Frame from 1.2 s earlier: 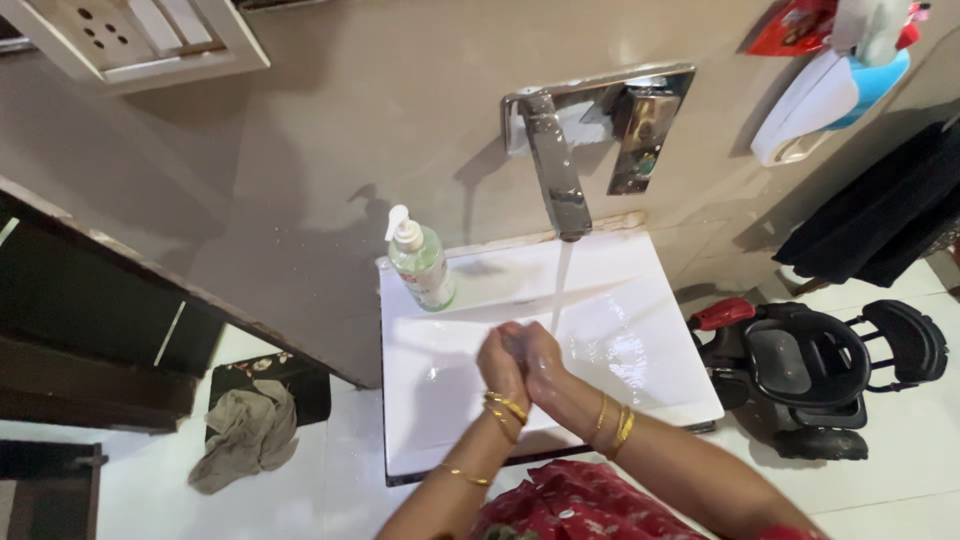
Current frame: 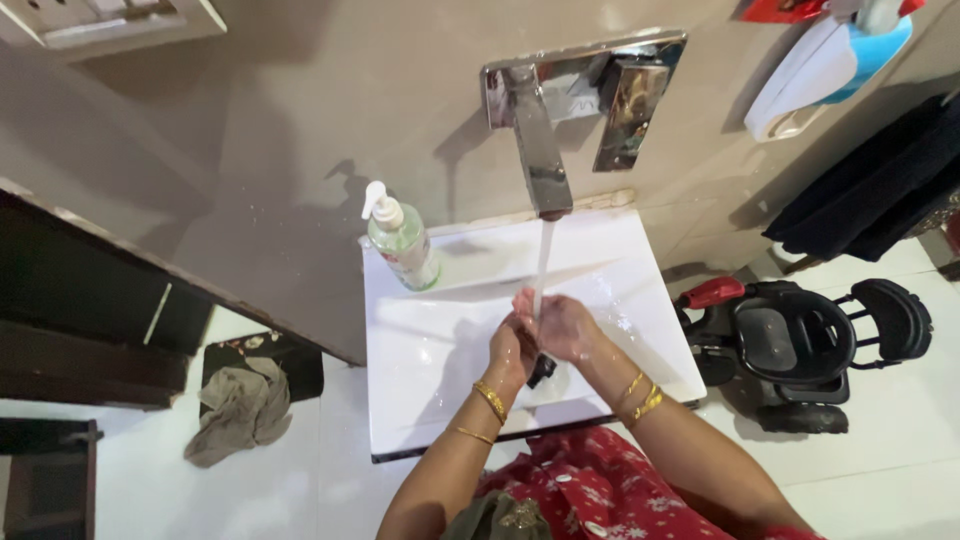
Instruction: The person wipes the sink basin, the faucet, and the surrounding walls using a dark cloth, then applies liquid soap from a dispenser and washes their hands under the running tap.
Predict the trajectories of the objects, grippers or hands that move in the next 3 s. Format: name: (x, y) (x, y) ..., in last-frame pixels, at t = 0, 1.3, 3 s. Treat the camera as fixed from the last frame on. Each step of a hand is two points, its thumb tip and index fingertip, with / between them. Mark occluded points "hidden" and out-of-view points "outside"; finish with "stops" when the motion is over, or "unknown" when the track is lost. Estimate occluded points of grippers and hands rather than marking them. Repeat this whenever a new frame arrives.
small dark cloth: (540, 369) (597, 396) (570, 318)
left hand: (523, 314)/(529, 300) (599, 412)/(603, 395) (384, 388)/(363, 367)
right hand: (544, 297)/(529, 293) (549, 350)/(543, 358) (569, 339)/(558, 316)

